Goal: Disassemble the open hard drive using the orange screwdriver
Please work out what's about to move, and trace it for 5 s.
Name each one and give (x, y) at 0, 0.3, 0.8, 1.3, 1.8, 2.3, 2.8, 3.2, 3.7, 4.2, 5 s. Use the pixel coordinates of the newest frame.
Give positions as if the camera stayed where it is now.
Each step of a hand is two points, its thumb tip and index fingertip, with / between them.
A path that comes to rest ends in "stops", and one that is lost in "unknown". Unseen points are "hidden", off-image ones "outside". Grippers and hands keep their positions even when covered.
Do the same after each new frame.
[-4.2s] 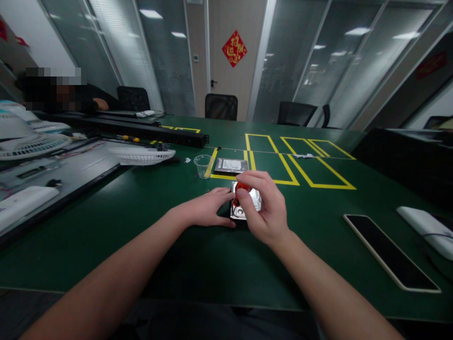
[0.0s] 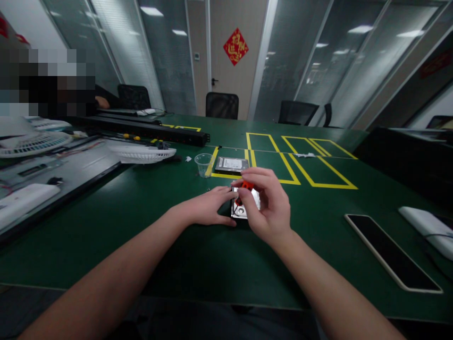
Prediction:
right hand: (242, 189)/(237, 179) (245, 189)/(232, 178) (237, 191)/(236, 180) (243, 188)/(238, 179) (247, 188)/(233, 176) (244, 188)/(236, 176) (240, 187)/(241, 179) (243, 187)/(237, 175) (242, 187)/(241, 175) (251, 186)/(235, 175) (250, 188)/(232, 174)

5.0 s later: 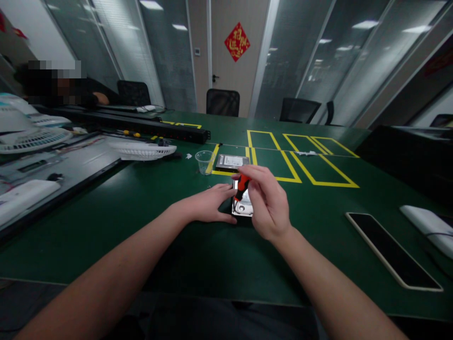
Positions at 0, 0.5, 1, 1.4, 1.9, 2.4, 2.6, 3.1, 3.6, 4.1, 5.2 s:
right hand: (251, 186)/(234, 171) (239, 187)/(235, 174) (249, 185)/(236, 171) (240, 187)/(241, 175) (250, 186)/(241, 176) (241, 186)/(239, 177) (250, 185)/(237, 175) (241, 186)/(241, 176) (248, 185)/(237, 176) (237, 189)/(241, 179) (247, 187)/(236, 176)

